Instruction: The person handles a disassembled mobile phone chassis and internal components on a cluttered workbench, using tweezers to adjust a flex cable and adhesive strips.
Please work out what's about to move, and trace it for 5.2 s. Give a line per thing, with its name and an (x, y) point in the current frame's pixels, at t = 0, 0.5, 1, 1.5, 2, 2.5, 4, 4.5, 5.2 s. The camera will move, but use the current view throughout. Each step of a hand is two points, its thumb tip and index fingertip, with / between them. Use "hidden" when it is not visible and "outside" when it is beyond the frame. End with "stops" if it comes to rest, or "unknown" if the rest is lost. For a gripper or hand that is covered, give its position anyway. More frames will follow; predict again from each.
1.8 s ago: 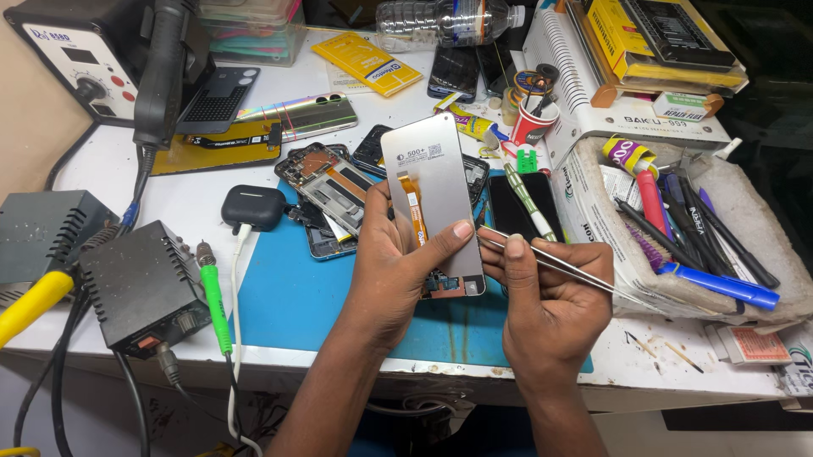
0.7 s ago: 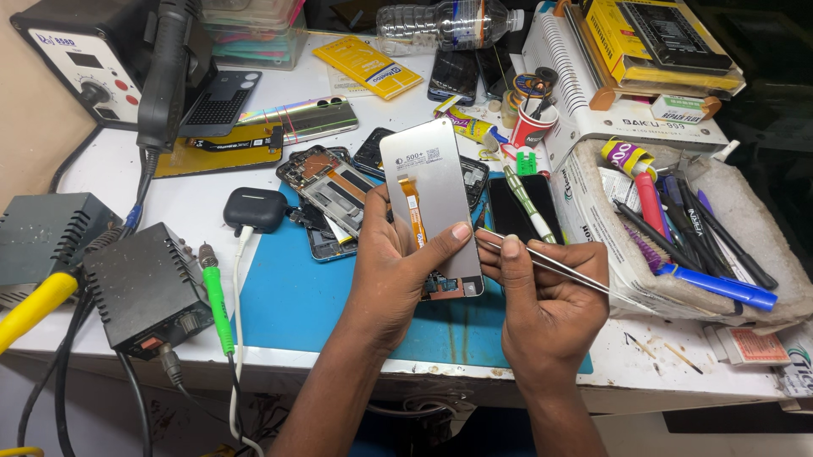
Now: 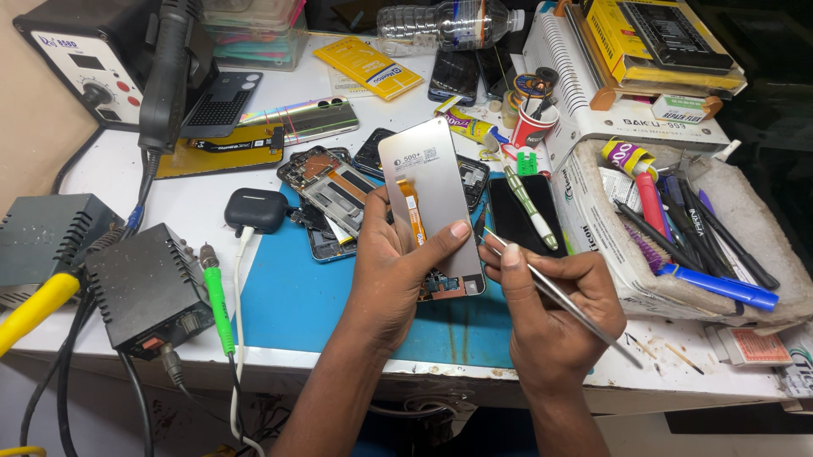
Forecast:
silver-backed phone display panel: (431, 209) (428, 208) (428, 209) (430, 221) (425, 227) (426, 229) (431, 231) (444, 234) (446, 235)
metal tweezers: (559, 296) (549, 298) (546, 300) (543, 307) (555, 307) (555, 310) (564, 308) (581, 279) (580, 277)
left hand: (462, 225)/(423, 185) (460, 227)/(420, 185) (459, 226)/(417, 186) (461, 231)/(423, 197) (454, 239)/(413, 204) (455, 242)/(412, 205) (459, 238)/(415, 206) (476, 251)/(429, 208) (477, 253)/(428, 208)
right hand: (513, 252)/(534, 262) (506, 258)/(527, 267) (501, 258)/(522, 267) (498, 259)/(517, 272) (508, 262)/(533, 275) (508, 264)/(532, 276) (514, 263)/(542, 272) (527, 253)/(575, 255) (528, 249)/(574, 256)

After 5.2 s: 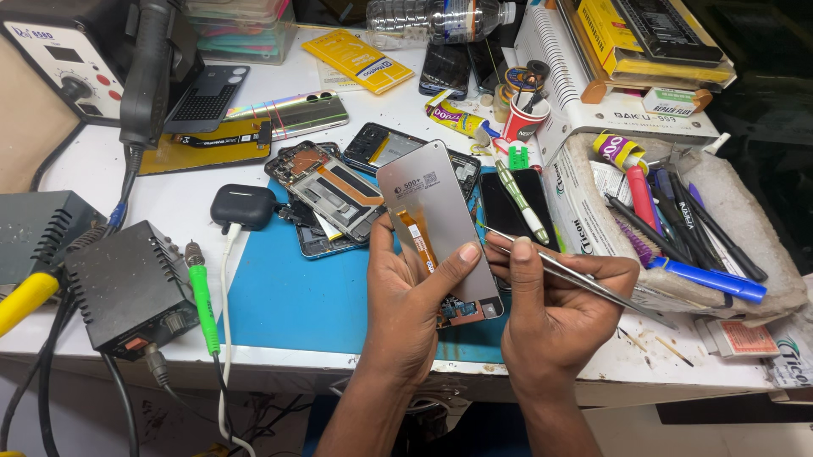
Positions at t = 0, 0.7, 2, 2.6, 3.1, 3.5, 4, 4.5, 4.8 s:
metal tweezers: (573, 275) (570, 273) (584, 287) (581, 284) (584, 291) (586, 294) (584, 290) stops
left hand: (470, 251)/(420, 206) (476, 257)/(426, 212) (473, 255)/(421, 211) (471, 258)/(416, 216) (477, 256)/(432, 213) (467, 245)/(445, 217) stops

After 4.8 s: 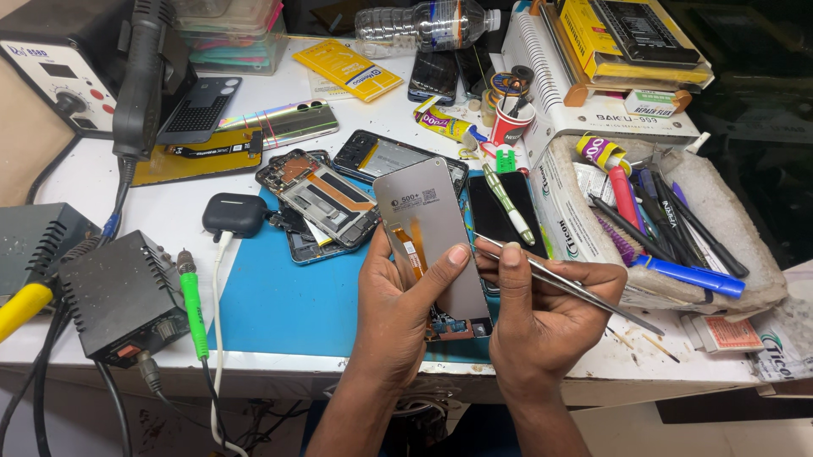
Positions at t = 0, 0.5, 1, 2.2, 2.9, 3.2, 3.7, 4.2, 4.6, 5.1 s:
metal tweezers: (568, 286) (567, 286) (567, 284) (567, 284) (562, 278) (569, 285) (568, 283) (547, 230) (539, 217) (505, 221)
right hand: (514, 252)/(557, 262) (512, 252)/(556, 261) (513, 252)/(556, 259) (515, 252)/(556, 260) (518, 251)/(561, 258) (516, 253)/(558, 262) (520, 253)/(562, 262) (493, 262)/(484, 248) (487, 251)/(483, 245) (485, 256)/(496, 248)

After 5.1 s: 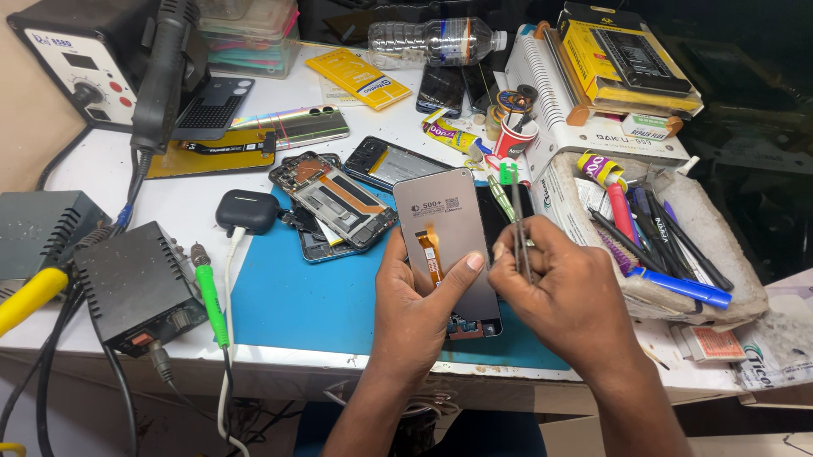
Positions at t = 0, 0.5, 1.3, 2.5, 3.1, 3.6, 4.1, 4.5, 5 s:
silver-backed phone display panel: (447, 254) (443, 255) (440, 256) (437, 268) stops
metal tweezers: (520, 228) (602, 242) (599, 242) (573, 279) (573, 280) (570, 277) stops
left hand: (475, 259)/(453, 226) (461, 250)/(449, 227) (455, 248)/(445, 235) stops
right hand: (499, 261)/(509, 254) (616, 221)/(572, 236) (562, 247)/(581, 223) (514, 266)/(548, 260) (515, 269)/(549, 262) (516, 266)/(548, 258) (519, 265)/(545, 261) stops

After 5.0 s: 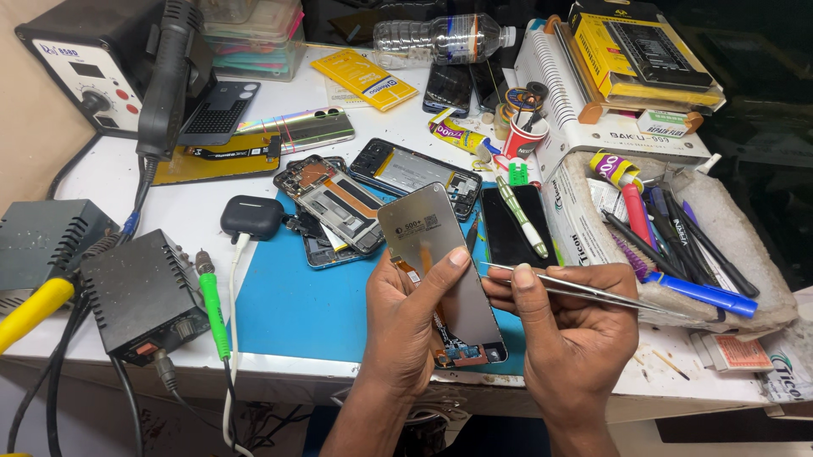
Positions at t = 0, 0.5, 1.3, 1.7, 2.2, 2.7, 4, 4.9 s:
metal tweezers: (577, 287) (575, 287) (579, 302) (579, 301) (578, 297) (584, 298) stops

